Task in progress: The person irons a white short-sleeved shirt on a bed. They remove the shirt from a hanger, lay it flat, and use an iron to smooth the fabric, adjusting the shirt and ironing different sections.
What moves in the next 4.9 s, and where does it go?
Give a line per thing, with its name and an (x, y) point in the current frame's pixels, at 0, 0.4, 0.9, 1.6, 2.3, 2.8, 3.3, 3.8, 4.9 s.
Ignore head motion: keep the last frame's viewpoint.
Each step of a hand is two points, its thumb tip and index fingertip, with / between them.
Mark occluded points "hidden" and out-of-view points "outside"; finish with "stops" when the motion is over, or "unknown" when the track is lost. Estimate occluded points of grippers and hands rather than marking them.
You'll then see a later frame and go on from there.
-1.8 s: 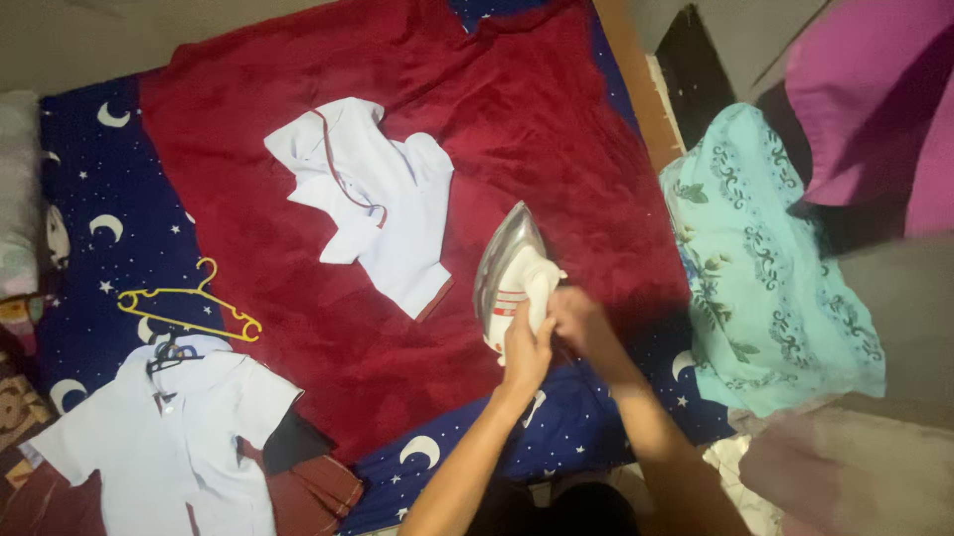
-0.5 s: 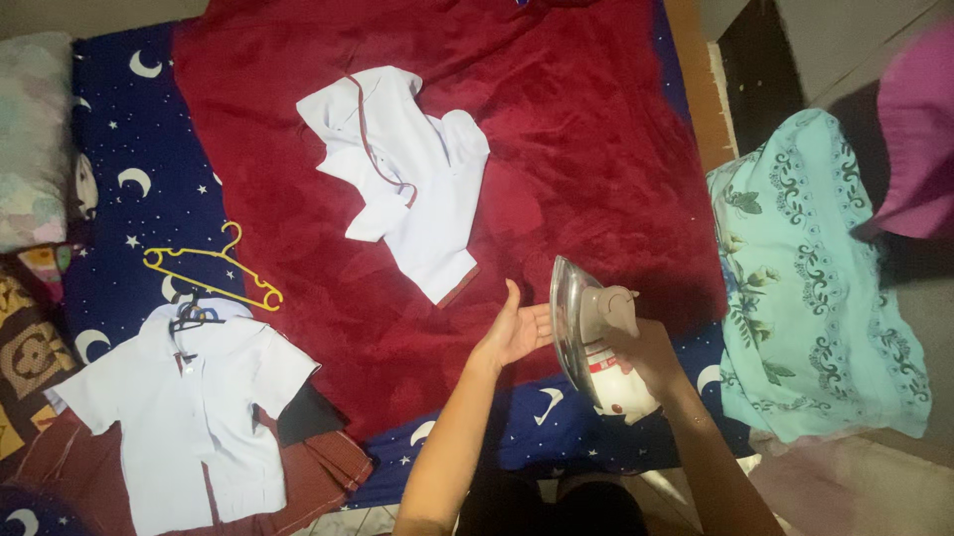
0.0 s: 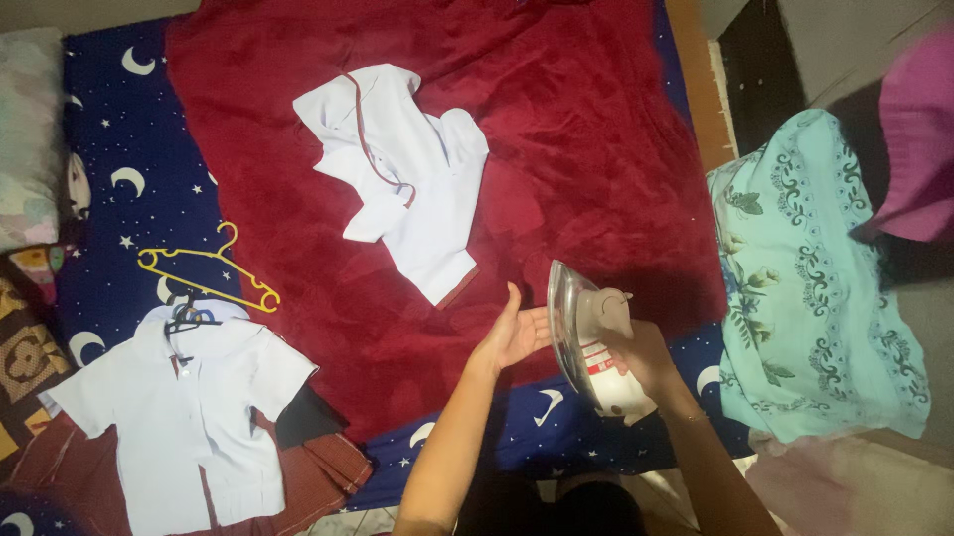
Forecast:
white clothes iron: (596, 344) (579, 325) (558, 278) (558, 279) (557, 271) (549, 272) (550, 282) (562, 285) (573, 272)
left hand: (509, 283)/(567, 314) (507, 306)/(507, 304) (496, 378)/(474, 334) (539, 303)/(523, 272) (554, 288)/(533, 264) (513, 289)/(514, 279) (515, 271)/(505, 267) (531, 254)/(522, 266) (553, 261)/(559, 243)
right hand: (599, 332)/(606, 350) (578, 310)/(581, 322) (546, 264)/(556, 260) (547, 269)/(557, 270) (559, 263)/(558, 278) (516, 286)/(526, 279) (517, 309)/(524, 296) (537, 303)/(546, 293) (551, 287)/(558, 278)

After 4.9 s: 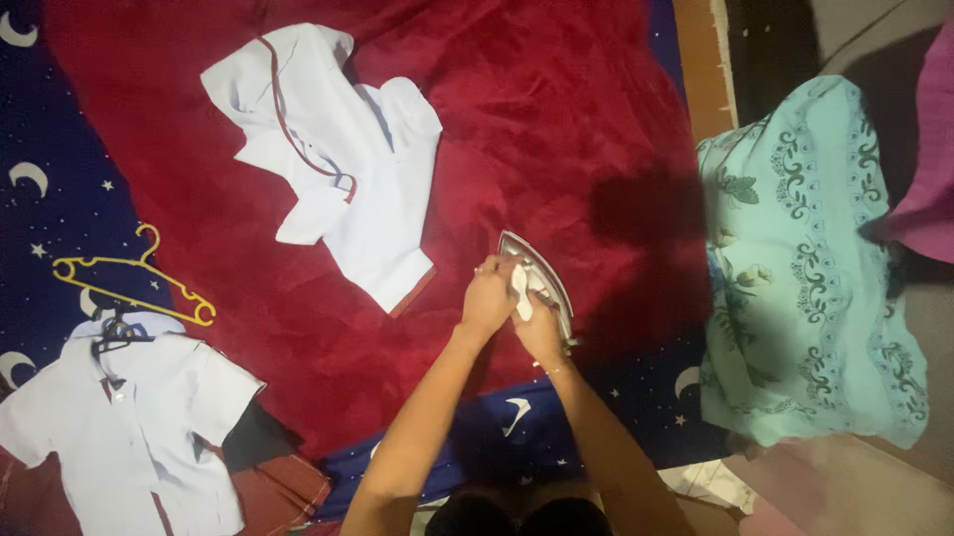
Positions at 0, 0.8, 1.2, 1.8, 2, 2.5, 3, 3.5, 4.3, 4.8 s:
white clothes iron: (535, 290) (509, 246) (519, 275) (515, 253) (505, 230) (528, 276) (488, 218) (498, 250) (506, 241) (508, 242)
left hand: (510, 282)/(517, 258) (474, 366)/(459, 323) (499, 292)/(486, 266) (500, 271)/(488, 257) (500, 269)/(487, 256) (485, 290)/(463, 264) (481, 313)/(459, 270) (481, 297)/(473, 257) (474, 345)/(437, 299) (475, 342)/(435, 300)
right hand: (511, 305)/(520, 294) (483, 222)/(509, 226) (499, 263)/(524, 257) (489, 233)/(516, 231) (478, 211)/(507, 204) (505, 263)/(530, 250) (464, 200)/(488, 195) (478, 237)/(499, 221) (496, 228)/(497, 178) (561, 234)/(564, 223)

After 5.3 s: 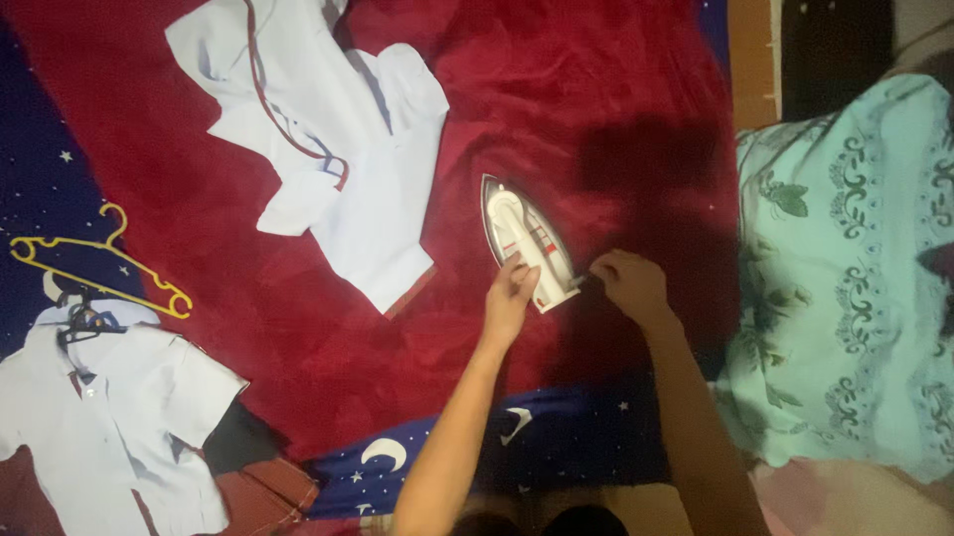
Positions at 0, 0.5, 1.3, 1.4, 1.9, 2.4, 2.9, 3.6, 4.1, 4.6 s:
white clothes iron: (525, 243) (522, 243) (524, 244) (524, 243) (524, 242) (522, 241) (530, 272) (529, 274) (527, 256) (528, 258)
left hand: (530, 274)/(517, 259) (533, 267)/(531, 260) (534, 270)/(536, 261) (534, 270)/(534, 261) (527, 270)/(523, 262) (494, 279)/(485, 260) (474, 266)/(497, 265) (465, 263)/(501, 266) (482, 303)/(483, 291) (479, 318)/(480, 304)
right hand: (599, 270)/(598, 269) (589, 288)/(586, 286) (591, 281)/(591, 284) (591, 284)/(591, 285) (551, 252)/(553, 241) (512, 244)/(539, 239) (529, 271)/(548, 274) (532, 269)/(548, 275) (518, 254)/(541, 260) (517, 258)/(545, 256)

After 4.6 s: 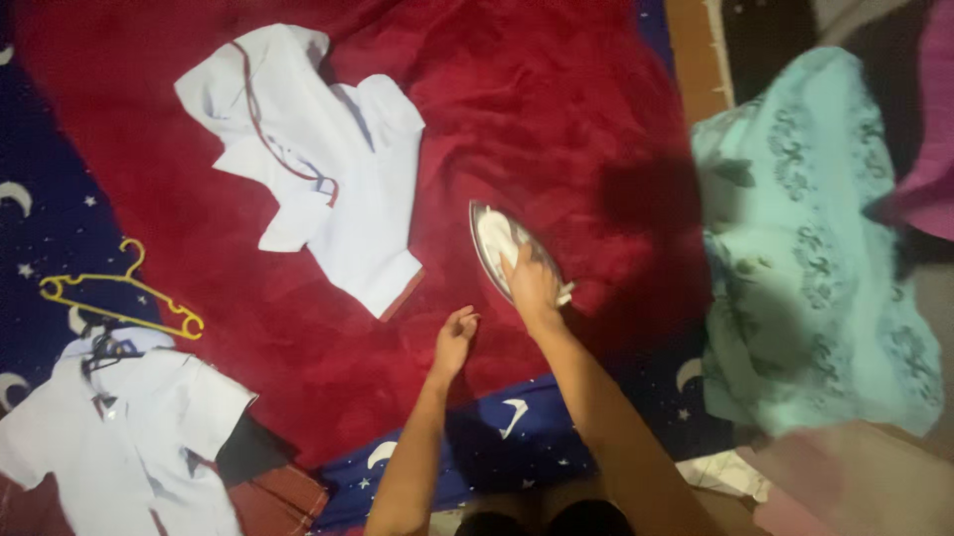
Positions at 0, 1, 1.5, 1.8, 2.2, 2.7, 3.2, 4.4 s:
white clothes iron: (513, 256) (397, 279) (415, 291) (430, 280) (451, 270) (400, 301) (433, 285) (434, 299)
left hand: (473, 320)/(473, 307) (406, 343)/(336, 327) (409, 352)/(337, 339) (371, 348)/(330, 334) (345, 350)/(318, 339) (313, 352)/(305, 345) (325, 330)/(315, 323) (337, 293)/(333, 291)
right hand: (502, 256)/(527, 252) (390, 302)/(398, 277) (411, 303)/(417, 281) (422, 291)/(424, 271) (435, 278)/(438, 260) (397, 312)/(400, 288) (424, 296)/(428, 274) (427, 315)/(431, 288)

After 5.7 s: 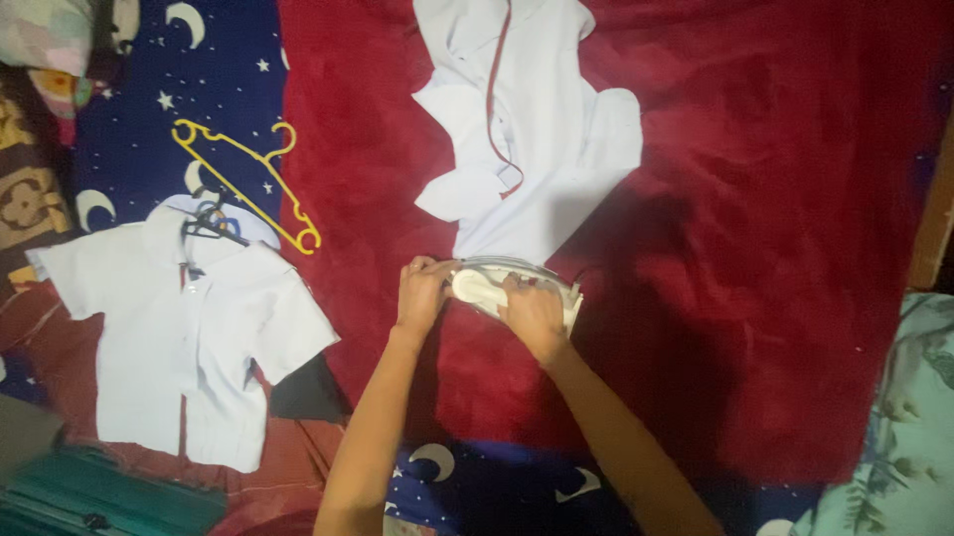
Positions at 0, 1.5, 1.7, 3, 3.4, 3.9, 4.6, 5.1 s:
white clothes iron: (516, 293) (676, 334) (699, 342) (715, 390) (715, 390) (715, 390) (715, 390) (700, 372)
white shirt with maroon trim: (525, 140) (501, 143) (504, 141) (444, 235) (516, 254) outside (493, 336) (473, 350)
left hand: (460, 289)/(462, 262) (452, 268)/(446, 271) (424, 273)/(423, 268) (334, 275)/(325, 272) (209, 344)/(210, 325) outside/(207, 514) (556, 395)/(545, 360) (556, 443)/(545, 426)
right hand: (503, 299)/(513, 283) (677, 339)/(698, 328) (704, 344)/(724, 332) (588, 191)/(576, 185) (827, 256)/(808, 237) (908, 486)/(877, 462) (579, 356)/(579, 327) (675, 356)/(702, 336)

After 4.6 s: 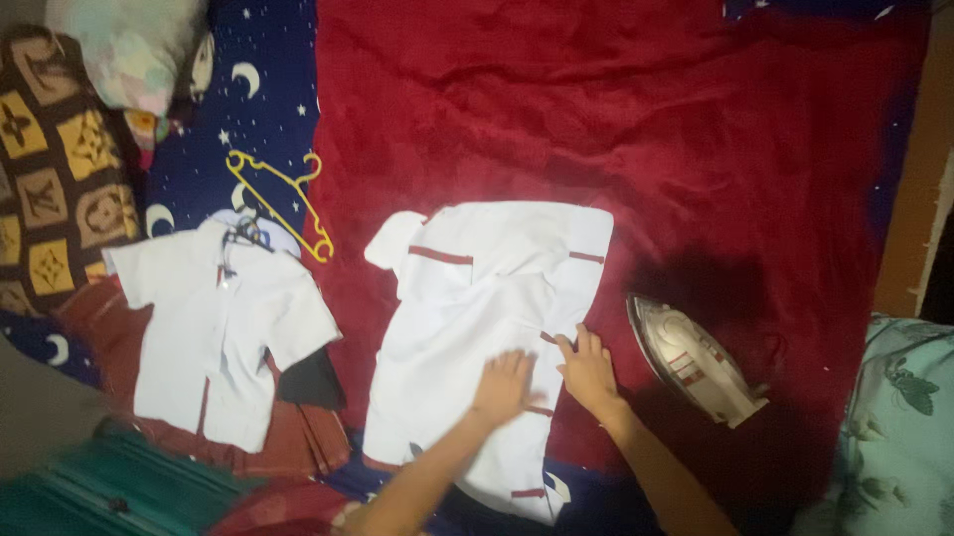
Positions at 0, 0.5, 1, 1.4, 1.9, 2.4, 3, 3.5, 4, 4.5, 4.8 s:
white clothes iron: (692, 360) (659, 365) (624, 358) (586, 337) (595, 341) (571, 336) (572, 331) (493, 284) (549, 277) (483, 249) (509, 263)
white shirt with maroon trim: (480, 335) (469, 352) (465, 362) (461, 356) (470, 364) (467, 361) (466, 365) (458, 351) (459, 345) (451, 329) (458, 348)
left hand: (536, 394)/(527, 359) (544, 452)/(534, 436) (409, 337)/(366, 340) (366, 339)/(364, 342) (455, 335)/(460, 319) (434, 344)/(435, 337) (422, 269)/(409, 261) (406, 255)/(389, 240) (366, 263)/(362, 269) (343, 245)/(344, 244) (431, 299)/(432, 280)
right hand: (562, 362)/(561, 336) (640, 354)/(666, 338) (609, 370)/(631, 346) (568, 351)/(589, 333) (584, 362)/(600, 333) (550, 353)/(570, 337) (555, 347)/(570, 326) (473, 297)/(492, 281) (539, 297)/(549, 269) (466, 265)/(487, 250) (494, 280)/(509, 262)

